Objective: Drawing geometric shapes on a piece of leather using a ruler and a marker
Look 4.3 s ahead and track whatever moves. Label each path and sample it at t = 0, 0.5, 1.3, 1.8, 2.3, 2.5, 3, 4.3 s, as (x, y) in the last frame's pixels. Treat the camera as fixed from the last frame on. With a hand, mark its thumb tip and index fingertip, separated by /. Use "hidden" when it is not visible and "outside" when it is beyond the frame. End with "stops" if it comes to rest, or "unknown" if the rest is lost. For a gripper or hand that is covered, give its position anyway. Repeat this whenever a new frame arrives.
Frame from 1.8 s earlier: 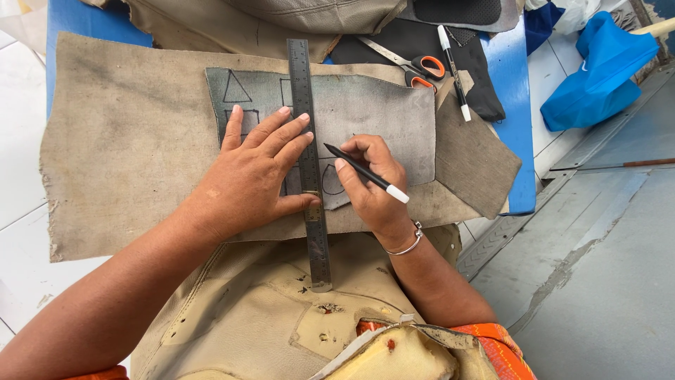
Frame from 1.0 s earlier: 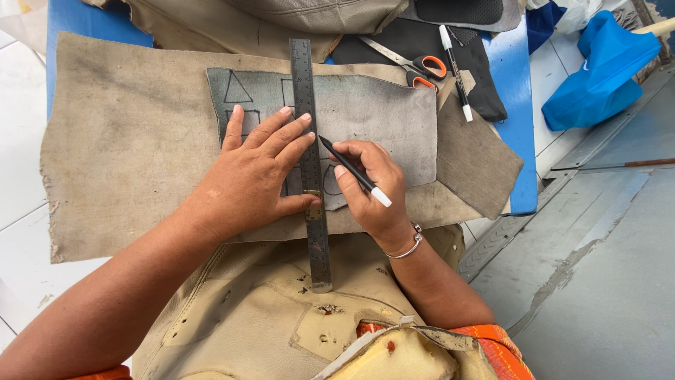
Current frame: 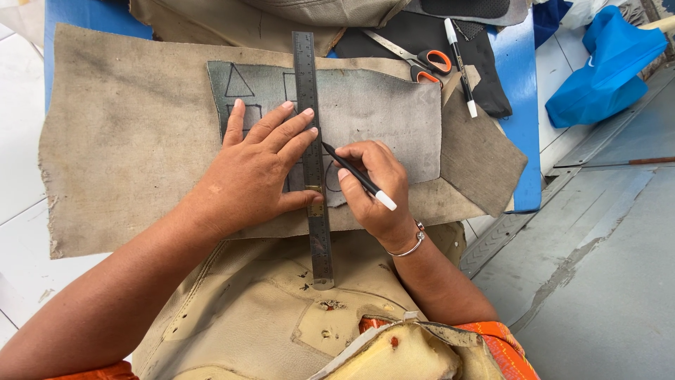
steel ruler: (313, 160) (313, 161) (334, 155) (334, 156) (335, 154) (334, 154) (334, 153) (273, 143)
black marker with white end cap: (359, 175) (363, 184) (390, 168) (379, 163) (375, 162) (377, 171) (383, 182) (413, 133)
left hand: (320, 201)/(312, 130) (320, 200)/(312, 129) (341, 194)/(331, 123) (340, 195)/(332, 123) (341, 194)/(332, 122) (341, 194)/(332, 124) (341, 195)/(331, 124) (288, 151)/(256, 137)
right hand: (346, 171)/(340, 156) (349, 177)/(342, 166) (375, 160)/(373, 154) (366, 155)/(367, 146) (363, 156)/(365, 145) (365, 163)/(366, 154) (370, 173)/(369, 168) (394, 132)/(387, 102)

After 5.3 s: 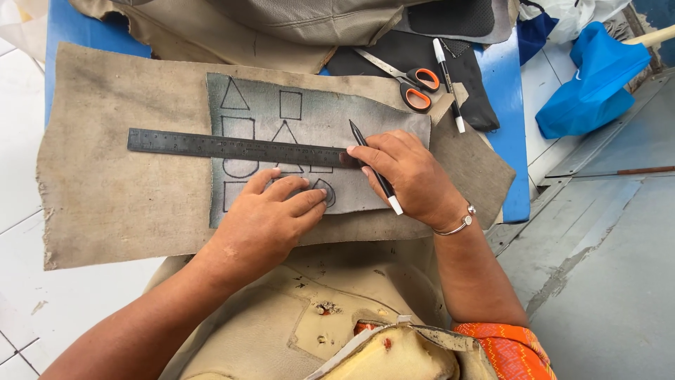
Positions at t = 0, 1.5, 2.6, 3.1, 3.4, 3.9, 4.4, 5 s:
steel ruler: (245, 149) (243, 153) (244, 154) (248, 154) (245, 151) (299, 110) (310, 125) (314, 119)
black marker with white end cap: (376, 167) (362, 123) (374, 123) (383, 127) (362, 167) (395, 177) (375, 198) (379, 111)
left hand: (301, 213)/(320, 206) (349, 219)/(331, 162) (348, 218)/(330, 162) (347, 216)/(331, 163) (314, 205)/(303, 179) (316, 194)/(291, 138) (306, 153)/(311, 121) (313, 162)/(304, 134)
right hand: (366, 165)/(352, 150) (338, 135)/(334, 131) (352, 134)/(348, 133) (358, 127)/(347, 114) (349, 172)/(340, 149) (371, 182)/(363, 154) (352, 192)/(342, 170) (346, 113)/(347, 105)

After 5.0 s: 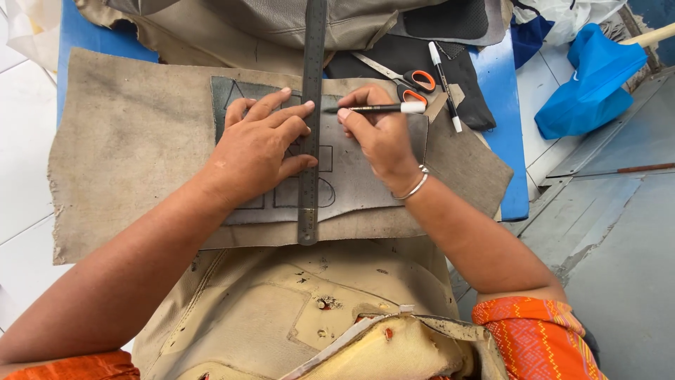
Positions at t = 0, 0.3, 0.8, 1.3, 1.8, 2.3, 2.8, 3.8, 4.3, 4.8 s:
steel ruler: (311, 118) (312, 129) (311, 129) (311, 130) (311, 130) (311, 129) (319, 150) (334, 162) stops
black marker with white end cap: (373, 109) (371, 115) (364, 116) (361, 116) (359, 126) (360, 132) (381, 101) (372, 107) (367, 110) (368, 121)
left hand: (310, 160)/(301, 133) (314, 169)/(309, 121) (313, 168)/(307, 122) (312, 168)/(308, 122) (313, 168)/(307, 122) (313, 170)/(308, 122) (335, 199)/(323, 142) (329, 169)/(310, 112) stops
right hand: (341, 111)/(342, 104) (341, 115)/(341, 113) (336, 115)/(336, 113) (334, 114)/(335, 110) (330, 123)/(332, 123) (330, 132)/(333, 133) (350, 102)/(350, 99) (340, 109)/(341, 104) (338, 110)/(338, 106) (337, 121)/(337, 122)

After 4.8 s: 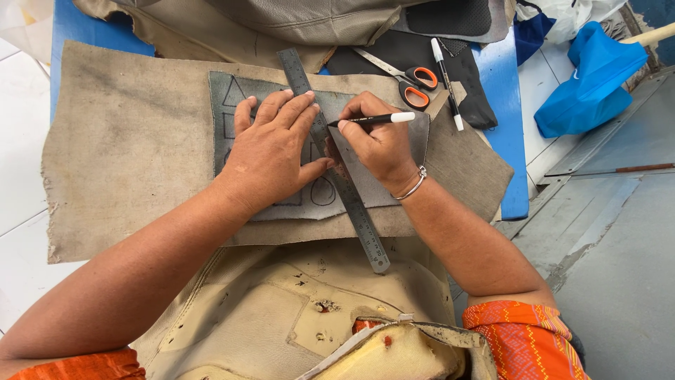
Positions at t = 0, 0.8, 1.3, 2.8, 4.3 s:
steel ruler: (334, 160) (324, 155) (305, 157) (242, 161) (284, 179)
black marker with white end cap: (371, 119) (389, 107) (387, 105) (384, 109) (369, 111)
left hand: (328, 165)/(314, 110) (320, 155)/(315, 116) (305, 155)/(308, 107) (257, 149)/(275, 126) (301, 150)/(313, 116)
right hand: (340, 119)/(340, 120) (357, 109)/(356, 108) (358, 107)/(356, 107) (353, 111)/(351, 109) (340, 111)/(341, 111)

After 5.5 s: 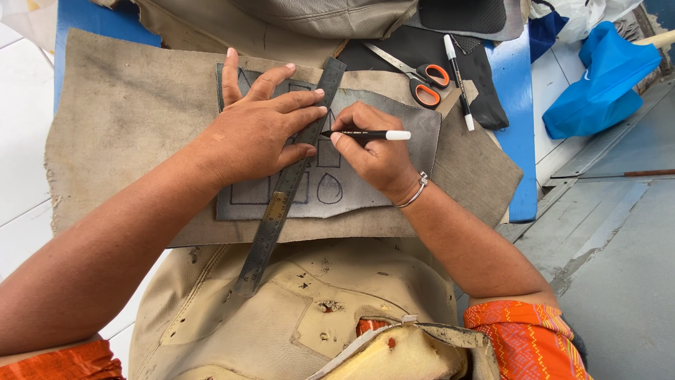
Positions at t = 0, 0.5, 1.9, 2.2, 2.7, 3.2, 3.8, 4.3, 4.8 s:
steel ruler: (290, 175) (284, 177) (251, 135) stops
black marker with white end cap: (366, 134) (406, 112) (412, 114) (387, 117) (381, 115) (373, 120) (370, 125) (386, 120) (388, 119)
left hand: (314, 152)/(322, 112) (299, 162)/(309, 118) (338, 192)/(330, 155) (348, 194)/(330, 152) stops
right hand: (336, 135)/(338, 132) (376, 97)/(376, 93) (379, 101)/(381, 95) (352, 115)/(353, 106) (345, 119)/(346, 114) (339, 125)/(340, 121) (335, 127)/(338, 125) (351, 123)/(354, 125) (355, 122)/(357, 125)

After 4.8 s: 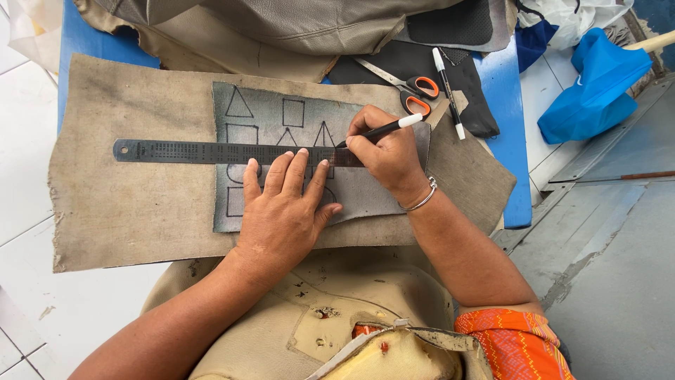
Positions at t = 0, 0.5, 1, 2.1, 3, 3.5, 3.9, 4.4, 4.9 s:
steel ruler: (245, 154) (265, 153) (262, 147) (340, 130) (335, 141) stops
black marker with white end cap: (379, 132) (391, 111) (361, 187) (410, 197) (392, 121) (385, 118) (383, 117) (380, 117) (382, 133)
left hand: (340, 206)/(325, 167) (343, 225)/(335, 182) (292, 200)/(286, 175) (336, 140)/(343, 103) (329, 160)/(330, 121) (328, 161)/(328, 123) (330, 166)/(329, 123) stops
right hand: (347, 136)/(349, 139) (361, 107)/(354, 98) (345, 184)/(340, 158) (388, 174)/(379, 150) (363, 118)/(362, 112) (357, 112)/(357, 107) (357, 111)/(356, 105) (355, 111)/(355, 105) (354, 131)/(354, 126)

